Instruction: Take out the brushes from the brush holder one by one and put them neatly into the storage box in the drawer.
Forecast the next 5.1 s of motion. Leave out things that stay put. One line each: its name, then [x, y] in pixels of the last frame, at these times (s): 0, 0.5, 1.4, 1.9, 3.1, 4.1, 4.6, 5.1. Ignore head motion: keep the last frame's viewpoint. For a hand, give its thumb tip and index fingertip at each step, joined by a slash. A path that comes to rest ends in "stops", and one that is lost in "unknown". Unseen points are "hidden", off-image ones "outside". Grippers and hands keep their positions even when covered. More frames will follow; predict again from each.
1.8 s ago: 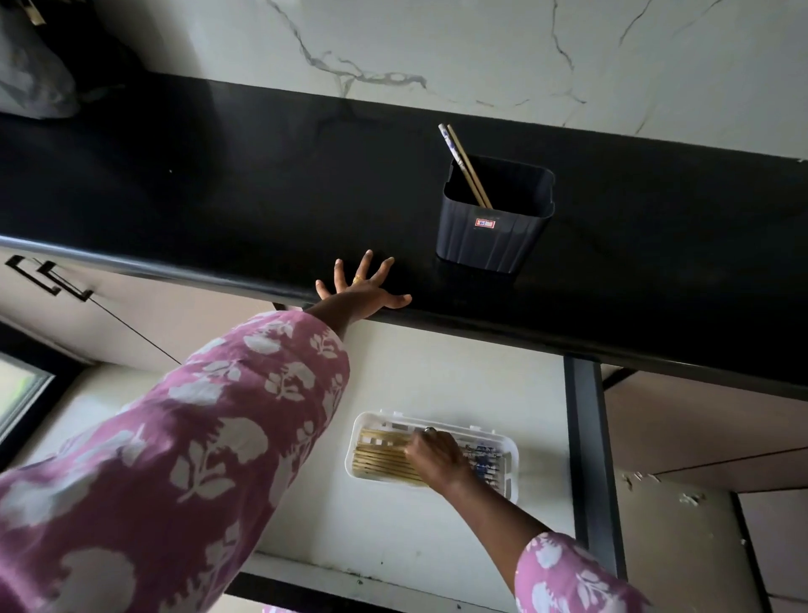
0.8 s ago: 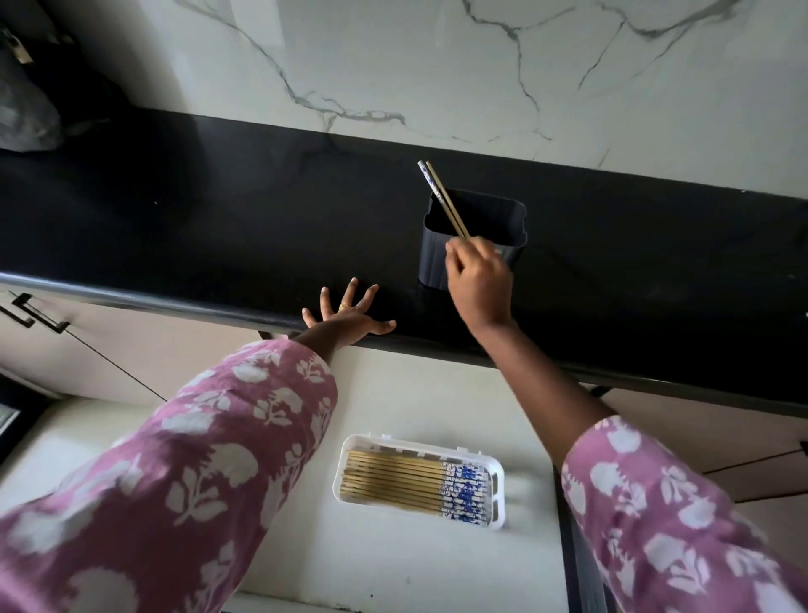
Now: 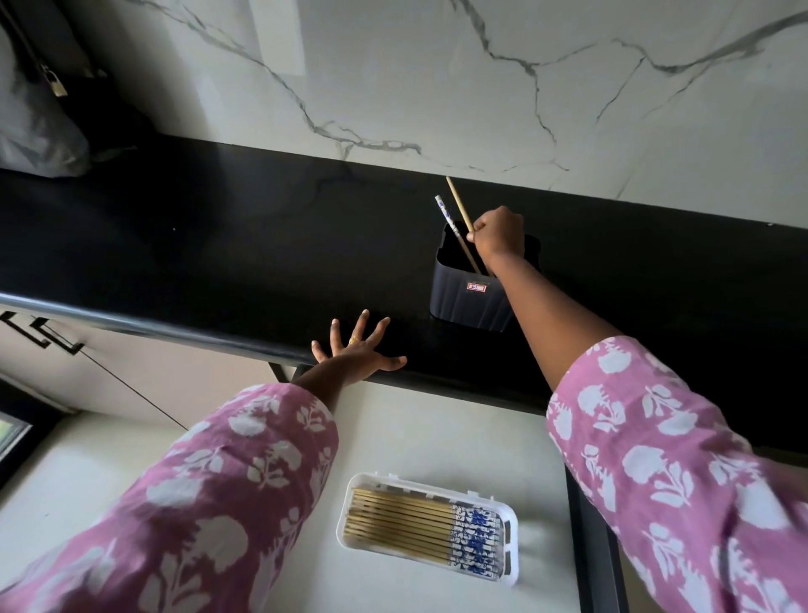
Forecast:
wooden chopstick with blue-patterned end: [470, 225] [520, 163] [424, 519] hidden hidden hidden hidden hidden
wooden chopstick with blue-patterned end: [460, 238] [460, 238] [460, 238] [460, 238] [458, 237] [557, 227] [522, 313] [501, 331]
left hand: [405, 363]/[385, 321] [407, 363]/[387, 322] [407, 363]/[386, 321] [406, 362]/[386, 320] [405, 363]/[385, 320] [441, 322]/[408, 286] [500, 288]/[506, 266] [508, 276]/[501, 290]
right hand: [475, 236]/[476, 230] [514, 170]/[519, 163] [413, 518]/[409, 517] [413, 518]/[407, 517] [464, 237]/[468, 229] [598, 197]/[591, 206] [557, 313]/[547, 330] [512, 327]/[514, 335]

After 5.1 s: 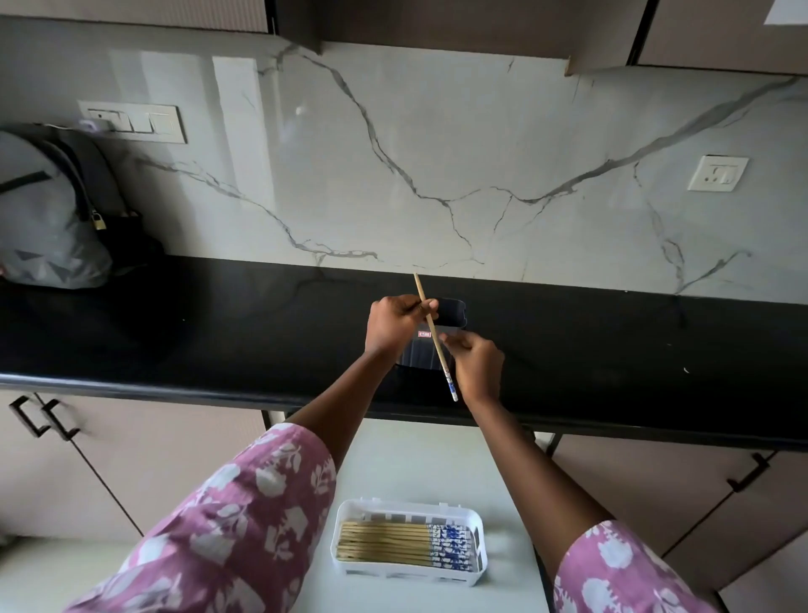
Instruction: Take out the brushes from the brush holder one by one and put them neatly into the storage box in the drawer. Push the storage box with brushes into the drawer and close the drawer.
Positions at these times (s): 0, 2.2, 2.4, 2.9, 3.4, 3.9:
wooden chopstick with blue-patterned end: [436, 337] [400, 528] hidden hidden hidden hidden
left hand: [434, 302]/[432, 312] [363, 404]/[323, 373] [363, 404]/[324, 373] [362, 403]/[324, 373] [343, 449]/[313, 415] [320, 515]/[315, 511]
right hand: [442, 334]/[445, 342] [383, 527]/[378, 526] [385, 539]/[379, 534] [385, 540]/[382, 547] [440, 550]/[434, 562] [466, 554]/[454, 555]

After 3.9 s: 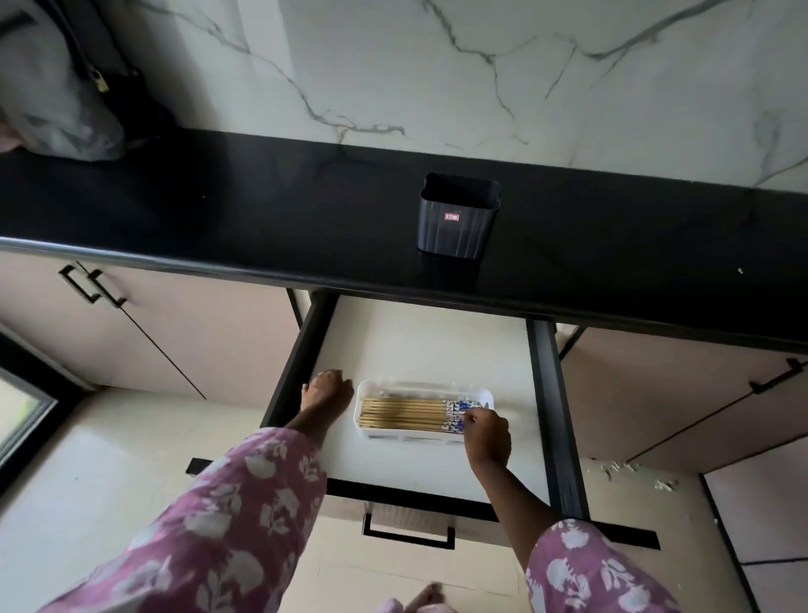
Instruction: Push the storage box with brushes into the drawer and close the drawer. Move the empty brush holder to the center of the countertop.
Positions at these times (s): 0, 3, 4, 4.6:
white plastic storage box: [424, 413] [437, 338] hidden hidden
kitchen drawer with black handle: [422, 407] [429, 362] [430, 340] [430, 340]
left hand: [343, 381]/[339, 378] [367, 385]/[370, 387] [413, 189]/[399, 200] [406, 186]/[412, 195]
right hand: [475, 421]/[465, 421] [482, 395]/[517, 395] [486, 204]/[509, 201] [476, 192]/[489, 188]

